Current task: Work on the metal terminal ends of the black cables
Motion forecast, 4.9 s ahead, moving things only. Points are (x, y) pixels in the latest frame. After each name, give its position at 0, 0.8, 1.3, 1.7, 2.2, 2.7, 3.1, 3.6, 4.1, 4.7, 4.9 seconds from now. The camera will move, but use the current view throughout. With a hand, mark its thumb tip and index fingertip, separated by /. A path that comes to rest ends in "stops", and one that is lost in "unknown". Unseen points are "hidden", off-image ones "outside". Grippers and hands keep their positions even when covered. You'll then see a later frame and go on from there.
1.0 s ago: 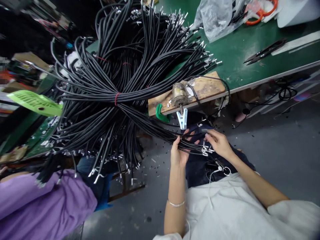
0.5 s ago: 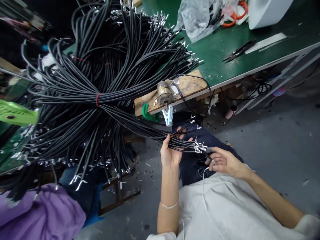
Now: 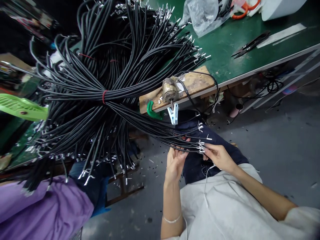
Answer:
bunch of black cables with metal ends: (178, 145) (181, 149) (162, 151) (162, 143) (167, 145) (170, 145) (170, 140) (168, 140) (165, 138) (163, 133) (165, 133)
left hand: (185, 154)/(182, 142) (193, 156)/(199, 154) (182, 162)/(180, 163) (174, 141)/(174, 141) (178, 141)/(179, 139) (179, 139)/(179, 136) (179, 135)/(178, 136) (175, 135)/(179, 145) (177, 134)/(181, 139) (176, 132)/(176, 134) (177, 129)/(178, 133)
right hand: (203, 150)/(201, 151) (204, 158)/(200, 158) (196, 128)/(194, 131) (203, 141)/(200, 143) (181, 132)/(180, 136) (179, 125)/(183, 132) (178, 124)/(178, 130) (178, 127)/(178, 128) (177, 128)/(180, 133) (169, 100)/(168, 113) (173, 101)/(170, 115)

